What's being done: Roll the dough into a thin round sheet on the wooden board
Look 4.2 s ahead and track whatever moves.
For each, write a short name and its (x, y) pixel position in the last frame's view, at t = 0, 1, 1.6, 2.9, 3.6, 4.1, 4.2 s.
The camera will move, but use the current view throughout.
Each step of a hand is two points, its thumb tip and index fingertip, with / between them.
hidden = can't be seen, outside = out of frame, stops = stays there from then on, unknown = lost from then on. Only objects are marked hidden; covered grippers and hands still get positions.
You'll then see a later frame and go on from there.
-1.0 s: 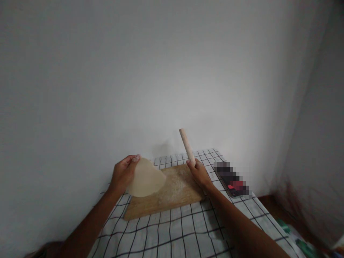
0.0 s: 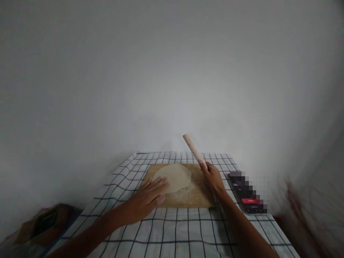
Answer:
wooden rolling pin: (199, 159) (183, 170) (184, 170) (179, 165) (172, 178) (174, 178) (174, 174)
left hand: (162, 198)/(170, 185) (177, 158)/(178, 156) (175, 160)/(176, 158) (169, 149)/(167, 155) (162, 173)/(168, 169) (161, 177)/(165, 169) (163, 173)/(167, 166)
right hand: (201, 162)/(202, 172) (190, 158)/(191, 159) (193, 167)/(191, 164) (183, 148)/(187, 152) (183, 182)/(189, 174) (183, 178)/(187, 169) (184, 171)/(187, 165)

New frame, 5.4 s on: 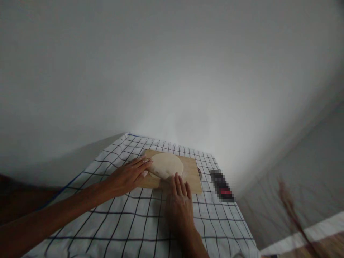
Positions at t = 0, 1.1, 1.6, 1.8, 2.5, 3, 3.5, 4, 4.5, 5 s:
wooden rolling pin: (160, 175) (192, 154) (193, 153) (195, 153) stops
left hand: (146, 173)/(153, 163) (167, 155)/(166, 155) (172, 157)/(169, 158) (175, 153)/(170, 158) (170, 150)/(172, 150) (169, 154)/(170, 154) (165, 160)/(162, 161) (163, 159)/(155, 166) (161, 164)/(154, 167) (163, 153)/(161, 152)
right hand: (172, 193)/(172, 176) (194, 154)/(190, 160) (195, 156)/(191, 160) (196, 155)/(192, 158) (200, 155)/(195, 156) (199, 155)/(194, 157) (197, 155)/(193, 157) (193, 157)/(191, 159) (196, 155)/(193, 157) (195, 155)/(192, 156)

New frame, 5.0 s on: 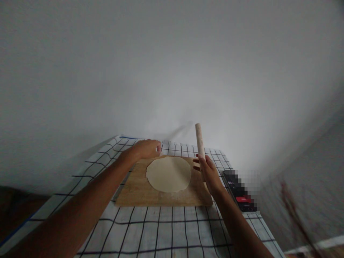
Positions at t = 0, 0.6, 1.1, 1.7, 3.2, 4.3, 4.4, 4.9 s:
flat round dough sheet: (169, 174) (162, 167) (171, 170) stops
left hand: (161, 155)/(159, 154) (189, 175)/(191, 164) (178, 182)/(183, 169) (158, 207)/(169, 188) (174, 190)/(178, 184) (180, 184)/(181, 182) stops

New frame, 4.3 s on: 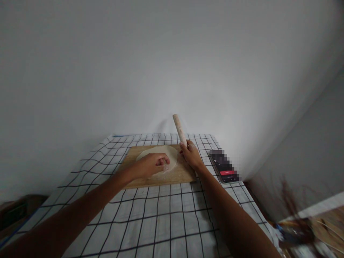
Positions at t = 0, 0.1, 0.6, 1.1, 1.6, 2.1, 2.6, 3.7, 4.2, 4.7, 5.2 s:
wooden rolling pin: (182, 137) (182, 137) (182, 137) (181, 140) (159, 168) (171, 149) (173, 150) (163, 152) (163, 147) (153, 164) (149, 170)
left hand: (166, 167)/(168, 166) (166, 167)/(168, 165) (165, 169)/(170, 166) (139, 153)/(144, 151) (148, 162)/(155, 154) (162, 140)/(163, 137) (161, 142)/(162, 139) (153, 143)/(154, 144) (155, 134)/(152, 138) (141, 164)/(146, 153) (134, 175)/(141, 164)
right hand: (182, 143)/(181, 145) (181, 142)/(181, 145) (181, 143)/(181, 146) (182, 147)/(184, 146) (169, 172)/(170, 167) (179, 136)/(178, 138) (183, 147)/(180, 144) (170, 141)/(174, 144) (170, 134)/(175, 138) (166, 168)/(169, 158) (167, 179)/(165, 166)

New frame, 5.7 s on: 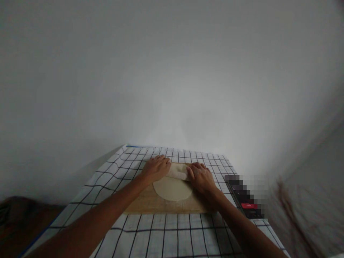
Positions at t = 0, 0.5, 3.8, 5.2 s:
wooden rolling pin: (178, 174) (180, 171) (185, 174) (184, 174)
right hand: (189, 169)/(188, 169) (192, 167)/(190, 169) (195, 180)/(193, 171) (198, 166)/(195, 166)

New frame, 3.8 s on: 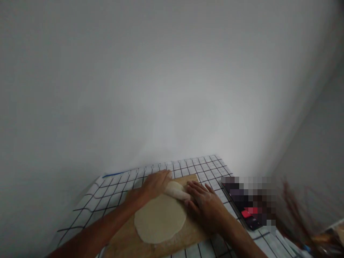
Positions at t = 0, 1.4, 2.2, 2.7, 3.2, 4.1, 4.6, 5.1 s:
wooden rolling pin: (178, 193) (177, 193) (177, 185) (167, 216) (173, 184) (166, 222) (172, 226) (171, 190)
left hand: (171, 176)/(172, 179) (166, 191)/(168, 179) (167, 179)/(169, 171) (152, 225)/(161, 204) (163, 176)/(164, 169) (148, 250)/(155, 218) (160, 216)/(166, 197) (163, 173)/(162, 167)
right hand: (190, 200)/(185, 188) (190, 180)/(188, 179) (187, 174)/(187, 171) (185, 244)/(184, 213) (180, 167)/(182, 168) (186, 243)/(184, 216) (192, 215)/(192, 197) (178, 171)/(180, 172)

